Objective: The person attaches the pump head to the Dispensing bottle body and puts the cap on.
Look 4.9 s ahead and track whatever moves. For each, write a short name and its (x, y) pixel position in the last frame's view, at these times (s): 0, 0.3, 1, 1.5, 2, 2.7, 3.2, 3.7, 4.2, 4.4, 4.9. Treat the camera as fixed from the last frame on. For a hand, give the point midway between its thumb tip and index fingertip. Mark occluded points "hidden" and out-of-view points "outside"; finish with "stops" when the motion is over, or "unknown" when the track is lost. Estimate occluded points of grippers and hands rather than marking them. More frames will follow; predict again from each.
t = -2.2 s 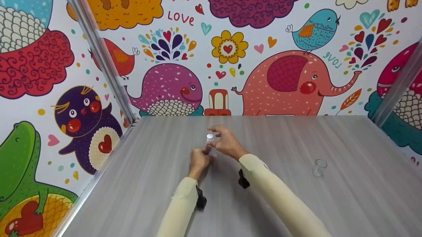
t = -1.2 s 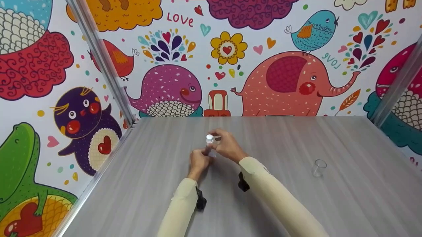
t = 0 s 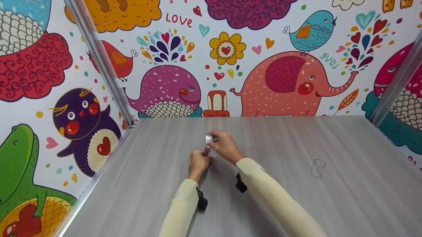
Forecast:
right hand: (207, 143) (206, 143) (207, 143) (220, 141) (236, 142) (255, 147) (279, 148) (296, 152) (311, 160) (315, 162) (317, 167)

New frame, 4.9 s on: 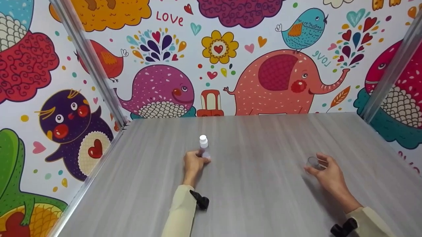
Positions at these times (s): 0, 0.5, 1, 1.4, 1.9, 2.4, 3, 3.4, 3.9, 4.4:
clear plastic cap: (312, 163) (312, 164) (312, 164) (312, 163) (312, 162) (310, 160) (308, 156) (305, 154) (302, 149) (293, 149)
right hand: (311, 164) (310, 167) (309, 167) (310, 167) (310, 165) (309, 163) (307, 160) (304, 157) (301, 152) (293, 153)

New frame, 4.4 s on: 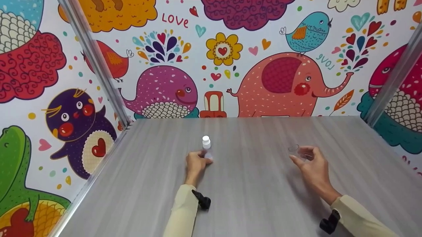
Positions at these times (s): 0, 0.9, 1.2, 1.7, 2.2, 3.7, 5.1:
clear plastic cap: (296, 151) (288, 148) (285, 148) (281, 146) (275, 145) (260, 141) (243, 138)
right hand: (295, 156) (287, 153) (284, 153) (279, 151) (272, 149) (259, 146) (242, 142)

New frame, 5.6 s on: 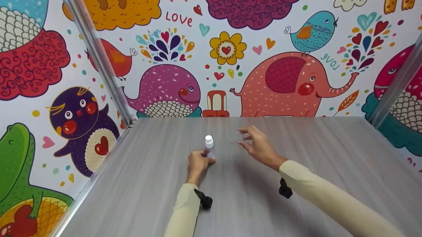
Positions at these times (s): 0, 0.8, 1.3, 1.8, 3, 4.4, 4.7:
clear plastic cap: (238, 137) (227, 137) (220, 135) (214, 132) (211, 138) (209, 141) (209, 142)
right hand: (237, 141) (228, 139) (222, 136) (215, 135) (207, 138) (207, 143) (207, 144)

